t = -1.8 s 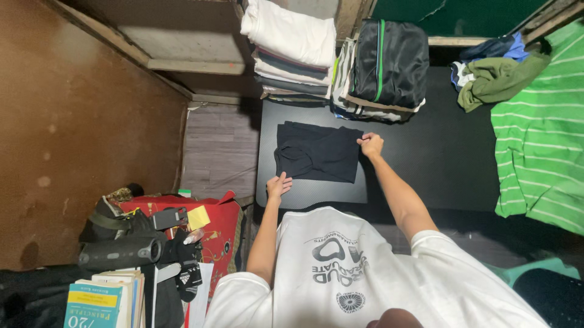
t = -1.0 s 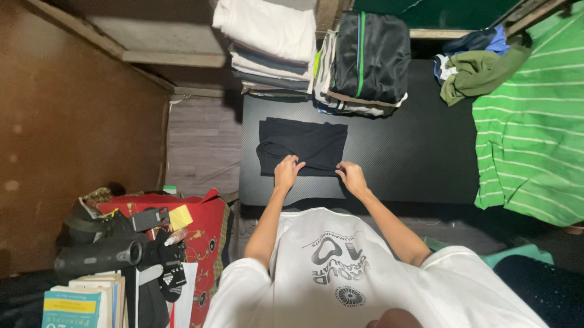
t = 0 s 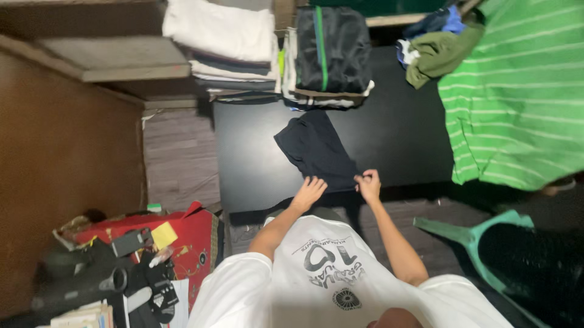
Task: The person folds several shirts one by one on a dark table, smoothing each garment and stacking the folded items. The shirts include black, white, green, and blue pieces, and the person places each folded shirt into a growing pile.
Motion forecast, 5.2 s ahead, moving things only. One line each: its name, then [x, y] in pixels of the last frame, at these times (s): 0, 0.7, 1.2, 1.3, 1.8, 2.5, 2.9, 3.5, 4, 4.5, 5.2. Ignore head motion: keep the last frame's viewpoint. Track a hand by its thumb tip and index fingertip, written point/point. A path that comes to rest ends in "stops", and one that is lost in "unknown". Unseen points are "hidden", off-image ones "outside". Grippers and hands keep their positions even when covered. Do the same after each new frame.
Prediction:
black t-shirt: [317, 152] [322, 163] [322, 151] [322, 148] [308, 156] [222, 5] [226, 19] [225, 7] stops
olive green t-shirt: [440, 53] [440, 53] [440, 53] [440, 53] [440, 53] [440, 53] [440, 53] [440, 53] [449, 41] [450, 68] [414, 140]
left hand: [315, 193]/[325, 180] [310, 178]/[312, 173] [302, 137]/[284, 134] [304, 139]/[286, 137] [286, 139]/[284, 137] outside [254, 13]/outside [278, 22]/outside [338, 23]/[321, 1] [386, 65]/[381, 59] [413, 53]/[421, 36]
right hand: [354, 173]/[364, 171] [359, 170]/[357, 170] [344, 141]/[355, 142] [337, 143]/[352, 146] [326, 148]/[323, 150] [249, 9]/[258, 4] [268, 42]/[274, 30] [405, 75]/[409, 71] [447, 57]/[448, 52] [479, 81]/[484, 72] [507, 125]/[530, 94]

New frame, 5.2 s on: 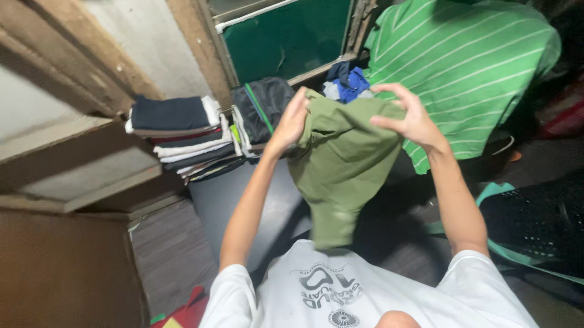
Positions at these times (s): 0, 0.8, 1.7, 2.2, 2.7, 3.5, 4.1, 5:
olive green t-shirt: [342, 159] [307, 162] [315, 115] [303, 191] [281, 223] [280, 211] [281, 209] [268, 210]
left hand: [307, 100]/[307, 88] [251, 121]/[267, 106] [208, 138]/[212, 128] [188, 230]/[175, 229] [193, 195]/[190, 197] [224, 229]/[200, 216] [216, 215]/[211, 212] [330, 161]/[320, 163]
right hand: [378, 124]/[382, 100] [334, 151]/[334, 110] [375, 39]/[385, 37] [411, 158]/[409, 158] [337, 156]/[344, 157] [334, 156]/[339, 158] [344, 167]/[360, 163] [336, 185]/[337, 181]

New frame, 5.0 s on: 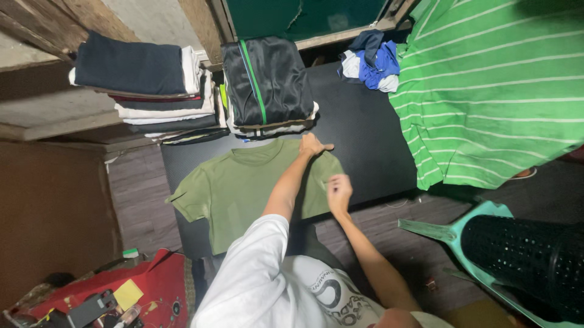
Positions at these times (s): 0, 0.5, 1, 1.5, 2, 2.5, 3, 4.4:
olive green t-shirt: [253, 187] [248, 189] [249, 193] [241, 190] [243, 186] [254, 188] [258, 189] [245, 192]
left hand: [331, 147]/[319, 145] [314, 141]/[315, 133] [205, 179]/[200, 185] [185, 215]/[180, 219] [188, 208]/[177, 211] [216, 207]/[210, 205] [246, 201]/[241, 195] [287, 156]/[292, 150]
right hand: [330, 179]/[332, 176] [316, 203]/[318, 189] [278, 190]/[284, 187] [162, 189]/[165, 187] [155, 192]/[171, 189] [204, 175]/[208, 165] [273, 178]/[276, 172] [287, 222]/[293, 214]

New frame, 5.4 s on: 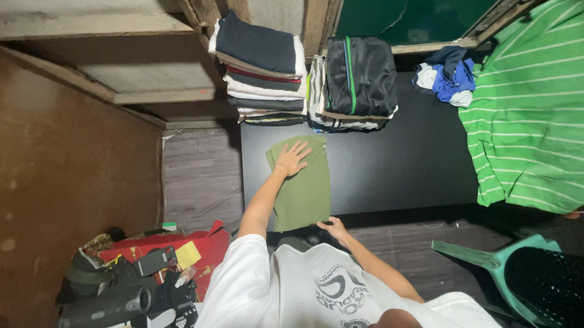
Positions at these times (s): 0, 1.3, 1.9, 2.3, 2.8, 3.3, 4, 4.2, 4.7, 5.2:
olive green t-shirt: [300, 184] [330, 169] [336, 170] [341, 178] [341, 181] [312, 184] [294, 180] [293, 182] [293, 185] [300, 180]
left hand: [309, 164]/[314, 146] [289, 195]/[264, 174] [287, 196]/[260, 179] [285, 199]/[260, 180] [288, 208]/[262, 189] [270, 170]/[283, 168] [263, 189]/[261, 185] [269, 209]/[254, 195] [259, 207]/[252, 199] [338, 217]/[333, 193]
right hand: [312, 222]/[318, 217] [391, 169]/[399, 168] [404, 172]/[416, 171] [417, 190]/[419, 191] [422, 191]/[429, 191] [340, 170]/[342, 161] [326, 196]/[339, 188] [330, 201]/[340, 194] [338, 166]/[340, 166] [333, 150]/[340, 147]

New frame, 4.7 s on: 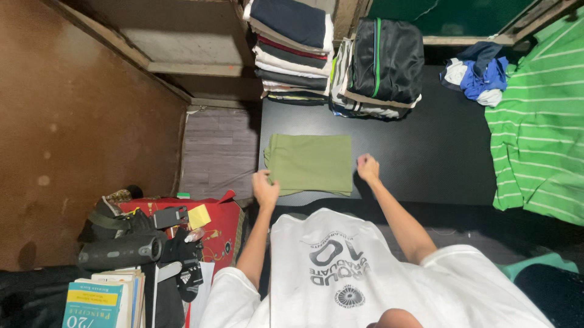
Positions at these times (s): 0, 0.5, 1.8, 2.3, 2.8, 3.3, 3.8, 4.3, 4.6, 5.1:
olive green t-shirt: [309, 164] [316, 161] [348, 166] [346, 161] [344, 162] [335, 117] [292, 23] [298, 15] [293, 12] [293, 12]
left hand: [274, 181]/[268, 172] [350, 202]/[347, 178] [333, 175]/[333, 171] [330, 155]/[310, 155] [323, 159]/[317, 161] [302, 100]/[296, 101] [264, 2]/outside [323, 8]/[314, 6] [345, 70]/[339, 78] [360, 113]/[355, 117]
right hand: [356, 151]/[358, 152] [354, 135]/[361, 134] [383, 186]/[382, 182] [375, 161]/[388, 161] [367, 169]/[369, 173] [367, 118]/[374, 125] [324, 38]/[330, 42] [395, 72]/[392, 76] [483, 76]/[489, 71] [486, 79]/[490, 79]

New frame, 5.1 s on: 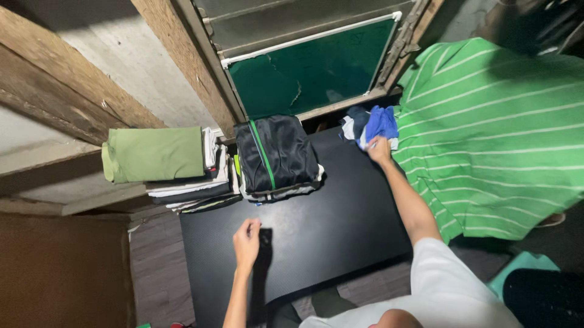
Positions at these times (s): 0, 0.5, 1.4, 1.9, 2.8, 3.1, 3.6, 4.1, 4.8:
blue and white shirt: [371, 127] [361, 199] [279, 191] [279, 178] [274, 248] [283, 249] [262, 264] [235, 235] [288, 260]
left hand: [258, 222]/[257, 225] [361, 246]/[357, 211] [165, 242]/[179, 229] [118, 277]/[128, 260] [228, 273]/[216, 254] [225, 293]/[202, 273] [248, 296]/[228, 242] [152, 295]/[158, 289] outside
right hand: [364, 143]/[367, 142] [377, 208]/[375, 205] [330, 222]/[330, 213] [343, 210]/[349, 209] [321, 255]/[330, 249] [336, 216]/[344, 213] [236, 283]/[235, 261] [289, 267]/[285, 259] [359, 281]/[354, 267]

